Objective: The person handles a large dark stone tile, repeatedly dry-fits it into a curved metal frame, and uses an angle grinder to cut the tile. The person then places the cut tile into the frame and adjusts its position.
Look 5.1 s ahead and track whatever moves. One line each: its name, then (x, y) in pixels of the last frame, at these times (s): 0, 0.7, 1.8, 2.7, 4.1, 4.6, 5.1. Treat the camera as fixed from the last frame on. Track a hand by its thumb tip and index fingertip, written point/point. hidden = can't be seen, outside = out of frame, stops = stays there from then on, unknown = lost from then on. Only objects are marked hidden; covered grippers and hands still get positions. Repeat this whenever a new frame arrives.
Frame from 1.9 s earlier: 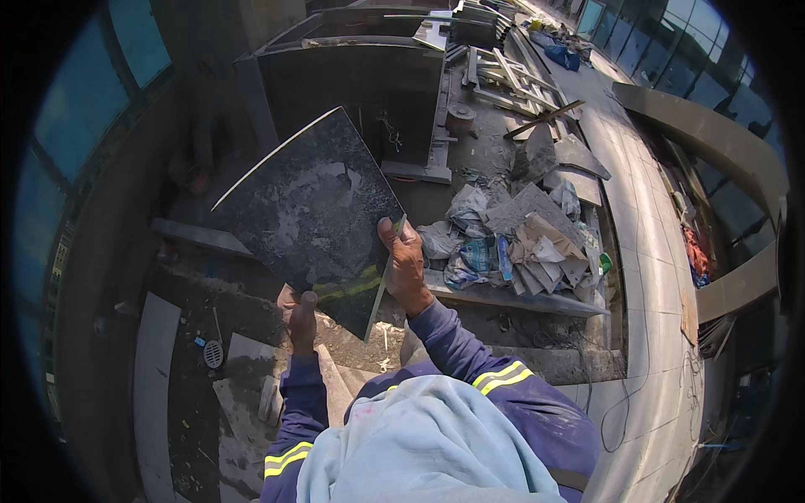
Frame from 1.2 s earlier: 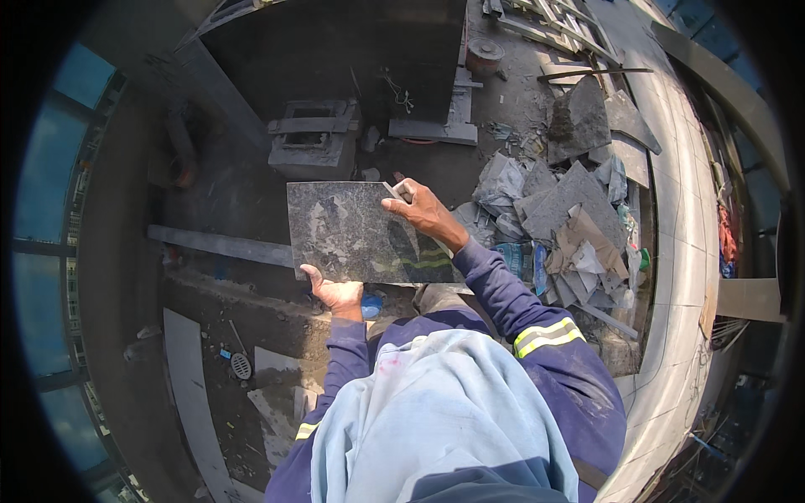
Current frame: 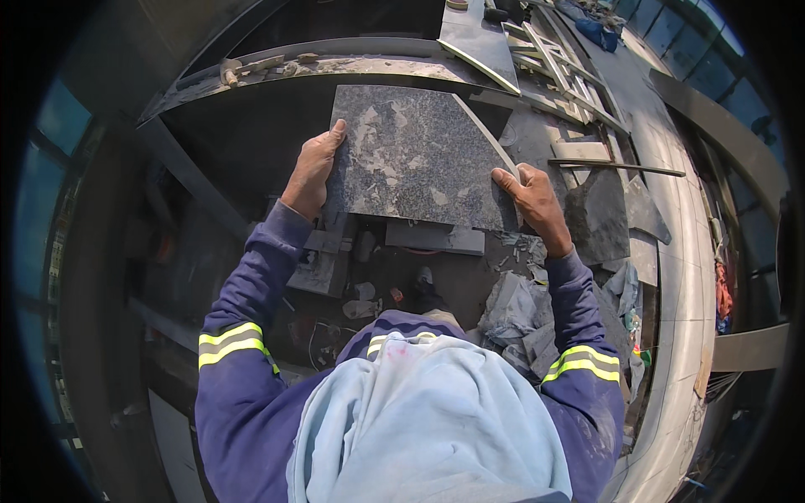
dark speckled stone tile with a taped diagonal edge: (415, 157) (410, 32) (408, 42) (420, 37) (443, 42) (453, 41) (426, 43)
left hand: (341, 124)/(354, 138) (376, 14)/(381, 22) (380, 25)/(385, 40) (387, 23)/(391, 36) (395, 23)/(396, 33) (404, 21)/(404, 32) (385, 20)/(388, 30)
right hand: (492, 173)/(509, 190) (466, 58)/(472, 25) (457, 61)/(459, 36) (461, 56)/(467, 35) (511, 66)/(514, 68) (511, 68)/(518, 64) (505, 72)/(511, 67)

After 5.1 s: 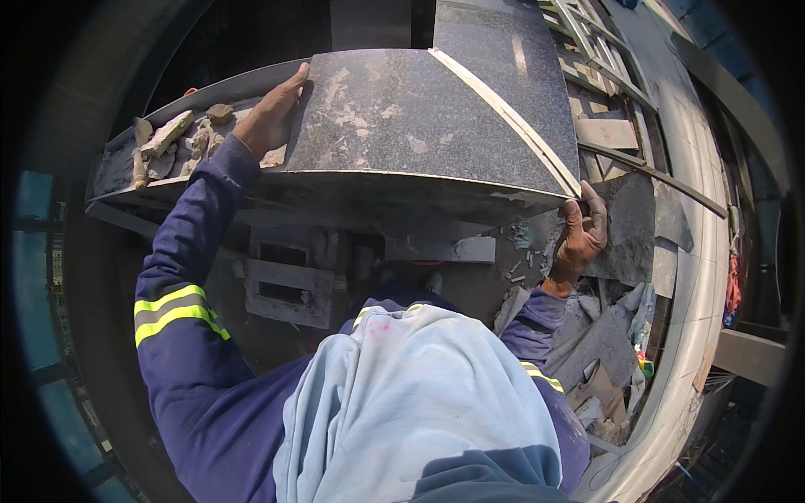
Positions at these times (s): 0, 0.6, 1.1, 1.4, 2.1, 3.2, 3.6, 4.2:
dark speckled stone tile with a taped diagonal edge: (402, 122) (400, 141) (446, 105) (434, 95) (431, 83) (401, 81) (391, 83) (436, 108)
left hand: (306, 64)/(323, 79) (314, 87)/(325, 107) (343, 46)/(373, 75) (344, 60)/(361, 76) (339, 63)/(357, 74) (324, 68)/(341, 78) (327, 46)/(340, 69) (350, 77)/(355, 88)
right hand: (568, 202)/(582, 186) (562, 222)/(577, 204) (582, 186)/(588, 172) (573, 178)/(575, 166) (589, 176)/(593, 153) (571, 161)/(578, 151) (565, 159)/(575, 149) (575, 173)/(581, 161)

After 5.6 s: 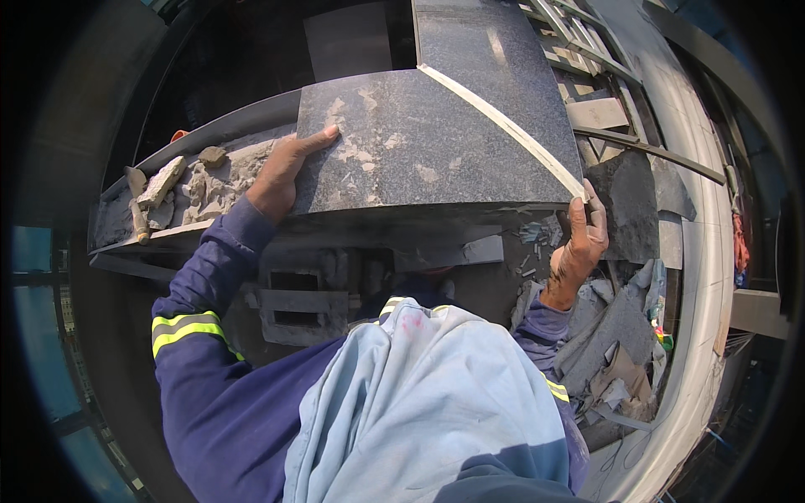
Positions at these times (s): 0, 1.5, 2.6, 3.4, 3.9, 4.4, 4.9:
dark speckled stone tile with a taped diagonal edge: (413, 145) (408, 141) (362, 183) (337, 171) (366, 184) (340, 200) (325, 185)
left hand: (335, 129)/(340, 138) (337, 131)/(344, 138) (289, 151)/(299, 149) (290, 124)/(302, 123) (280, 116)/(297, 115) (237, 142)/(267, 133) (246, 124)/(289, 139)
right hand: (579, 199)/(582, 182) (542, 125)/(560, 104) (451, 190)/(463, 157) (298, 198)/(296, 157) (319, 236)/(309, 209) (339, 240)/(333, 201) (357, 236)/(368, 184)

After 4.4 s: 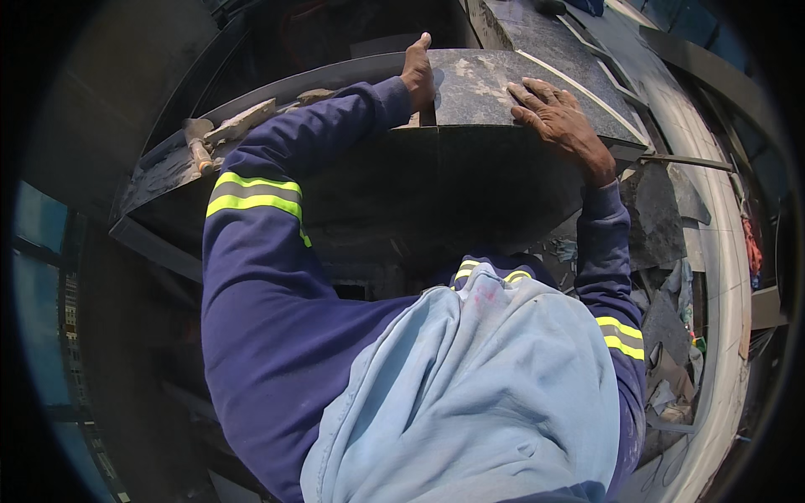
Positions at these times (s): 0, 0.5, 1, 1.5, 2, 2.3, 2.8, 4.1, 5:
dark speckled stone tile with a taped diagonal edge: (513, 93) (501, 78) (475, 89) (477, 90) (479, 92) (501, 90) (528, 123) (550, 102) (496, 86)
left hand: (431, 30)/(433, 48) (417, 35)/(446, 62) (403, 128)/(400, 118) (389, 137)/(391, 128) (398, 135)/(410, 120) (430, 127)/(438, 115) (419, 261)/(425, 251) (445, 35)/(448, 66) (337, 202)/(374, 192)
right hand: (519, 116)/(511, 90) (534, 114)/(537, 83) (510, 117)/(518, 91) unknown

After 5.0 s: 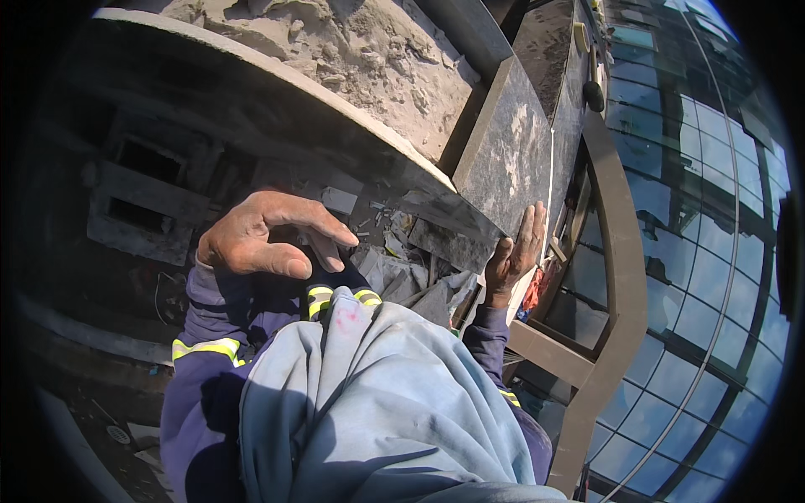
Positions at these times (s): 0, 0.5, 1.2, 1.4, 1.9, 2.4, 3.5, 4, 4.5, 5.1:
dark speckled stone tile with a taped diagonal edge: (556, 207) (545, 166) (610, 268) (604, 266) (608, 265) (603, 256) (605, 223) (601, 222) (601, 209) (598, 216)
left hand: (301, 288)/(343, 241) (341, 358)/(392, 245) (617, 189)/(588, 160) (595, 201)/(591, 171) (599, 180)/(579, 175) (592, 171)/(569, 161) (609, 167)/(585, 153) (603, 163)/(578, 149) (608, 157)/(586, 140) (603, 173)/(577, 144)

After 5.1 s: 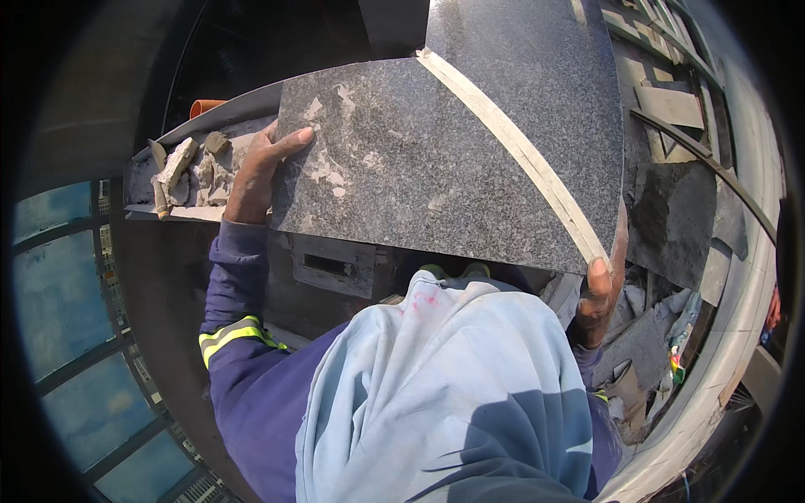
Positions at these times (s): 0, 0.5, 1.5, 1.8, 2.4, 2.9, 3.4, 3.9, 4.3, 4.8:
dark speckled stone tile with a taped diagonal edge: (410, 163) (333, 230) (325, 221) (313, 199) (317, 215) (351, 219) (371, 234) (310, 211) (296, 219) (309, 213)
left hand: (308, 130)/(316, 121) (287, 164)/(304, 156) (288, 174)/(305, 165) (276, 157)/(294, 150) (276, 167)/(297, 159) (290, 152)/(307, 145) (289, 152)/(306, 149) (274, 160)/(291, 151) (271, 168)/(288, 162) (275, 165)/(293, 158)
right hand: (594, 266)/(616, 198) (506, 269)/(561, 136) (384, 204)/(396, 101) (368, 191)/(381, 97) (377, 202)/(387, 109) (515, 289)/(548, 208) (446, 156)/outside (310, 110)/(310, 51) (284, 118)/(282, 58) (297, 113)/(298, 59)

